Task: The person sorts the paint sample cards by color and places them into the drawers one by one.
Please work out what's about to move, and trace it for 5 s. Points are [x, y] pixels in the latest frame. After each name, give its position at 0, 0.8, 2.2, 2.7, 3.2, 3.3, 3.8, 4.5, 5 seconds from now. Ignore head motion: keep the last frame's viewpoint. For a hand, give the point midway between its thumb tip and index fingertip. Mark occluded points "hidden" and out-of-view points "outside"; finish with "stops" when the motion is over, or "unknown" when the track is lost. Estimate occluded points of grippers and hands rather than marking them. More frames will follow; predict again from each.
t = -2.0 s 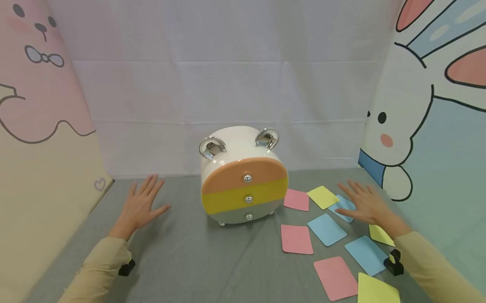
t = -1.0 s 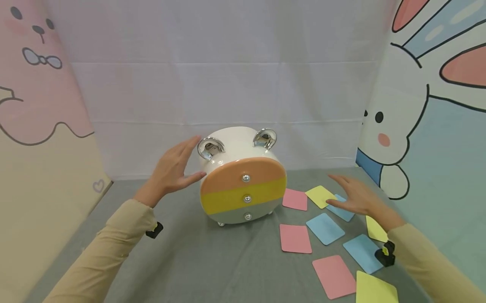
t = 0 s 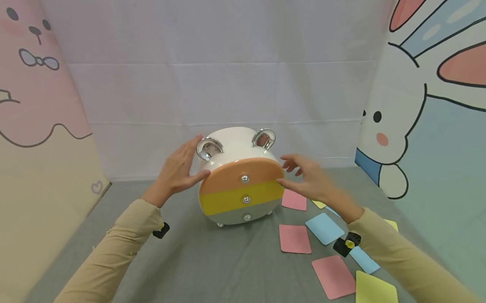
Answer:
orange drawer: [244, 176] [243, 176] [249, 190] [249, 200] stops
right hand: [277, 171] [244, 182] [250, 197] [251, 207] [251, 208] [252, 208] [291, 218] [328, 259] [332, 266]

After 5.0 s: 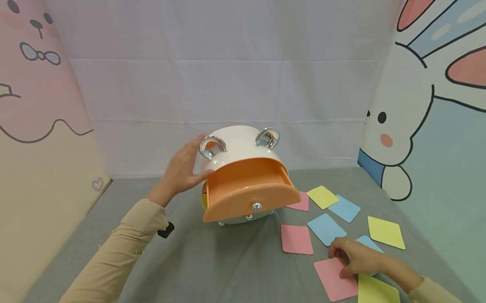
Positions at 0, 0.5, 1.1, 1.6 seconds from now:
pink paint sample card: [336, 279] [336, 279] [334, 267] [333, 211]
right hand: [334, 267] [335, 266] [334, 247] [337, 195]

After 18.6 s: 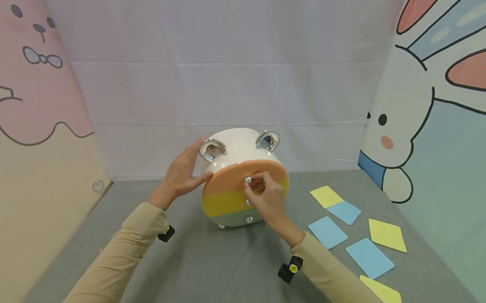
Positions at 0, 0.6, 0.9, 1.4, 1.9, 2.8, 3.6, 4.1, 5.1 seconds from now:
yellow drawer: [241, 200] [241, 200] [247, 200] [247, 200] [249, 206] [254, 226] stops
right hand: [248, 183] [251, 191] [249, 203] [247, 203] [250, 210] [257, 235] [261, 237] [315, 249] [371, 292]

